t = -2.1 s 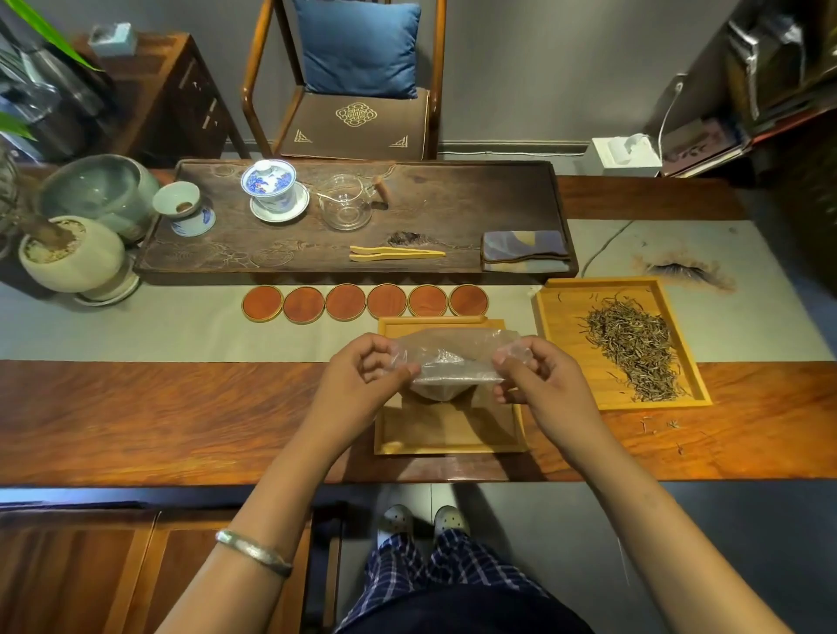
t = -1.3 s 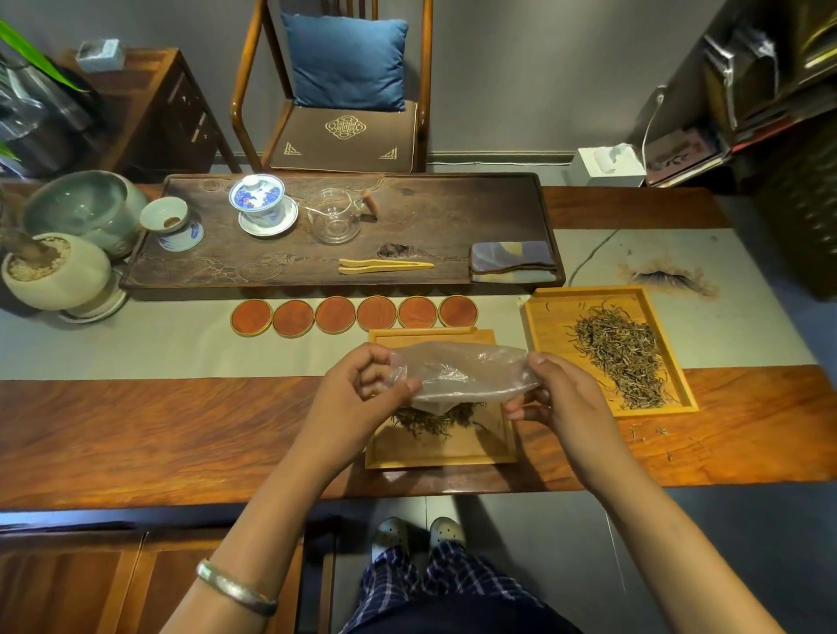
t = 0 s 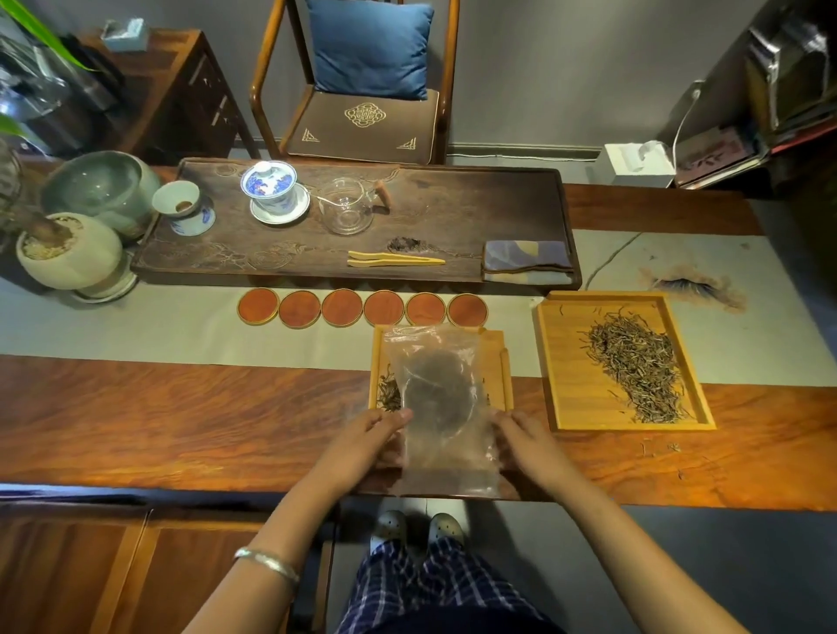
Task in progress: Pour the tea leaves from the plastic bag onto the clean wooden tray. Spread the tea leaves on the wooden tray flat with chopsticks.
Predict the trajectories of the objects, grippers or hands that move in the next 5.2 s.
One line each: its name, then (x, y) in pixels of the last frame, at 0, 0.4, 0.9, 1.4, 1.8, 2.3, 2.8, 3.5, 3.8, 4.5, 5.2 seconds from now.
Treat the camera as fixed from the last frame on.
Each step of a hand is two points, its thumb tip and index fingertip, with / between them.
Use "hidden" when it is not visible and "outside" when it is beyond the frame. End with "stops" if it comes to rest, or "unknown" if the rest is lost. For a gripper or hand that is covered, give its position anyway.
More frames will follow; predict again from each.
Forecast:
clear plastic zip bag: (442, 412) (436, 418) (297, 344) (254, 327) stops
bamboo tea tongs (chopsticks): (395, 259) (395, 259) (395, 259) (395, 259) (395, 259) (393, 255) (407, 279) (441, 388) (438, 386) (421, 432) (402, 427)
left hand: (415, 414)/(402, 439) (403, 418)/(405, 426) (256, 359)/(248, 367) (220, 340)/(211, 336) (199, 334)/(181, 325) (326, 371)/(330, 373) (364, 405)/(361, 408) (360, 421)/(366, 423) stops
right hand: (490, 411)/(485, 434) (480, 425)/(475, 422) (346, 350)/(343, 345) (285, 338)/(289, 317) (329, 282)/(336, 279) (383, 259)/(385, 247) (399, 288)/(409, 279) (438, 403)/(443, 377) (438, 403)/(444, 375) (420, 447)/(424, 431) (403, 439)/(406, 423)

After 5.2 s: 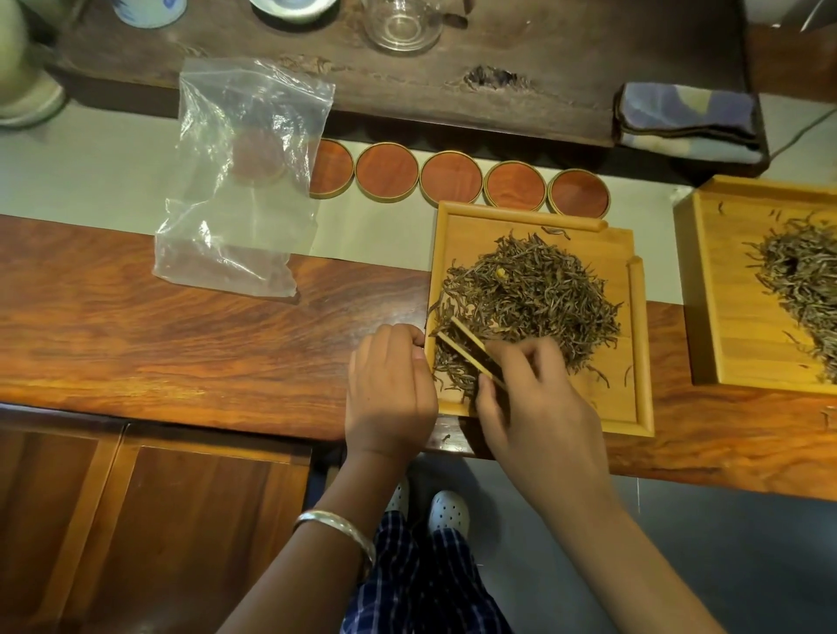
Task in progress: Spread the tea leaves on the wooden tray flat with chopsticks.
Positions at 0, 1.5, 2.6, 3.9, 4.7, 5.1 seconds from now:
bamboo tea tongs (chopsticks): (481, 359) (537, 396) (517, 378) (599, 350) (607, 374) (571, 338)
right hand: (487, 380)/(490, 355) (534, 422)/(542, 389) (520, 397)/(525, 368) (594, 365)/(607, 339) (604, 389)/(614, 360) (567, 347)/(575, 321)

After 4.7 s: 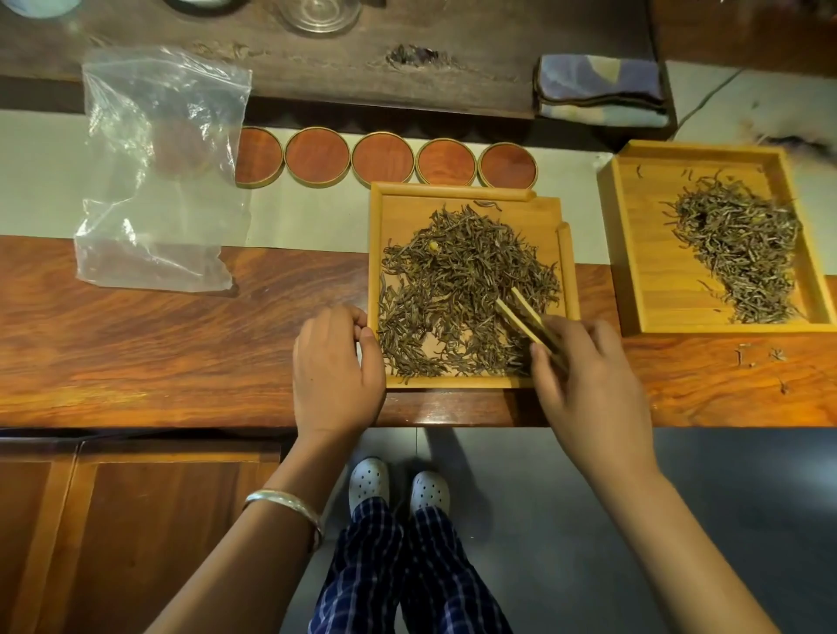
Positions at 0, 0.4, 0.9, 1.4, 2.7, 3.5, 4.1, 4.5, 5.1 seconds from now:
bamboo tea tongs (chopsticks): (539, 332) (503, 302) (480, 342) (468, 352) (549, 361) (551, 317) (519, 308) (532, 332) (513, 305)
right hand: (537, 347)/(545, 319) (500, 311)/(507, 286) (484, 357)/(487, 331) (468, 365)/(471, 341) (545, 373)/(551, 343) (549, 328)/(556, 297) (519, 319)/(525, 291) (532, 342)/(538, 316) (510, 313)/(516, 285)

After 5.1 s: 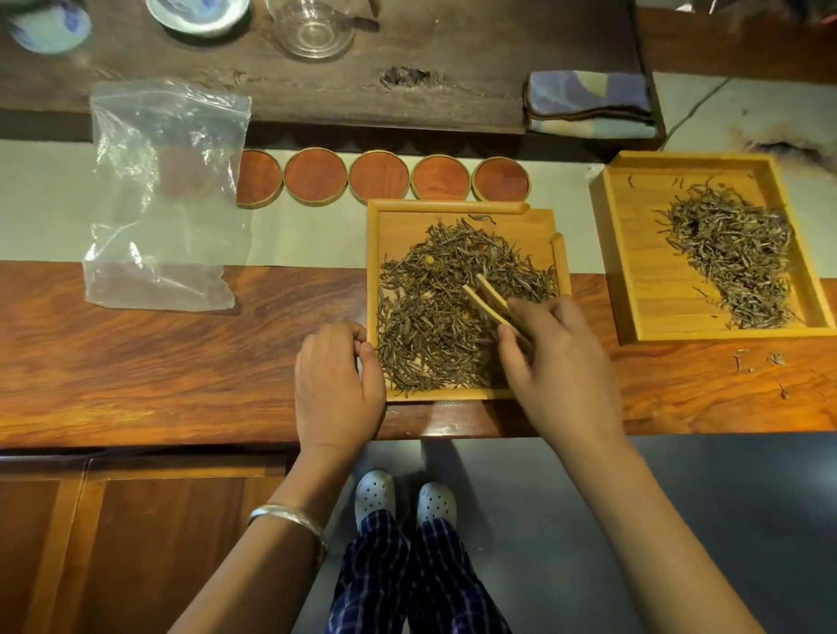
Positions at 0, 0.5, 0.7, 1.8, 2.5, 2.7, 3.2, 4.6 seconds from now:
bamboo tea tongs (chopsticks): (507, 316) (461, 272) (441, 260) (442, 281) (509, 269) (519, 275) (500, 264) (542, 269)
right hand: (505, 324)/(511, 297) (464, 281)/(471, 262) (447, 266)/(456, 248) (442, 288)/(450, 268) (508, 275)/(517, 255) (516, 280)/(527, 260) (497, 264)/(506, 247) (541, 271)/(552, 250)

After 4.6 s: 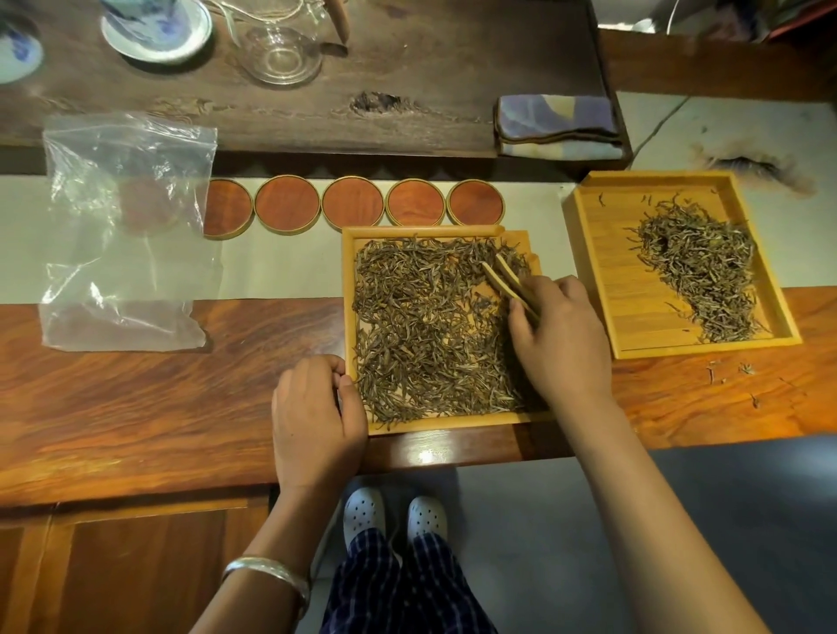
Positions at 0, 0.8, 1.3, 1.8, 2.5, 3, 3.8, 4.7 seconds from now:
bamboo tea tongs (chopsticks): (519, 294) (468, 346) (495, 326) (504, 344) (546, 353) (474, 317) (408, 284) (402, 337)
right hand: (518, 297)/(528, 274) (465, 354)/(464, 329) (493, 334)/(496, 309) (499, 356)/(504, 332) (542, 363)/(547, 343) (473, 328)/(479, 301) (411, 292)/(419, 269) (400, 342)/(405, 320)

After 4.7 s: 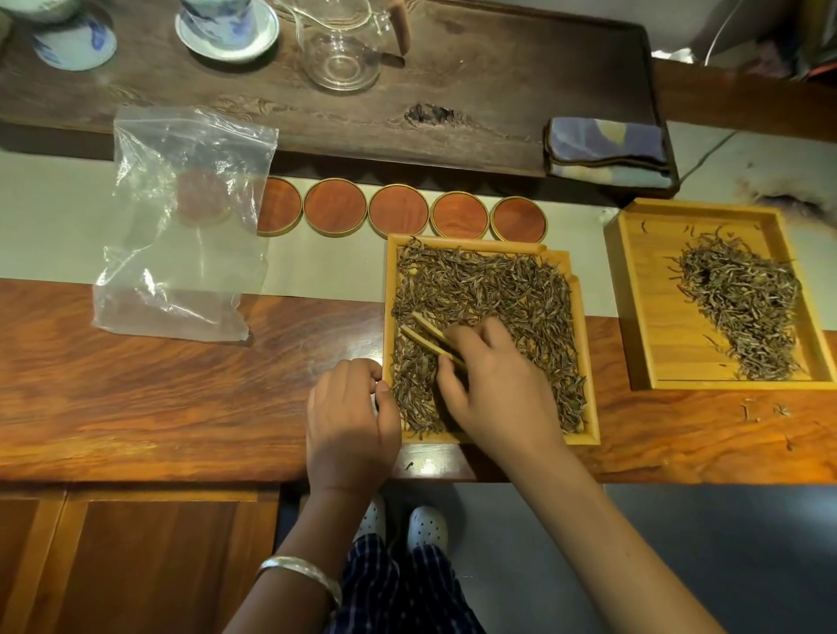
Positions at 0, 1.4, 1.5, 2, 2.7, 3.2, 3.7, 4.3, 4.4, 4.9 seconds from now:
bamboo tea tongs (chopsticks): (443, 348) (444, 376) (459, 384) (493, 382) (497, 381) (514, 383) (520, 332) (549, 310) (547, 311) (528, 327)
right hand: (442, 353)/(446, 331) (448, 390)/(448, 367) (461, 401)/(463, 375) (492, 395)/(496, 371) (496, 399)/(501, 375) (512, 399)/(518, 375) (521, 338)/(528, 315) (549, 315)/(557, 297) (547, 318)/(555, 297) (528, 336)/(535, 314)

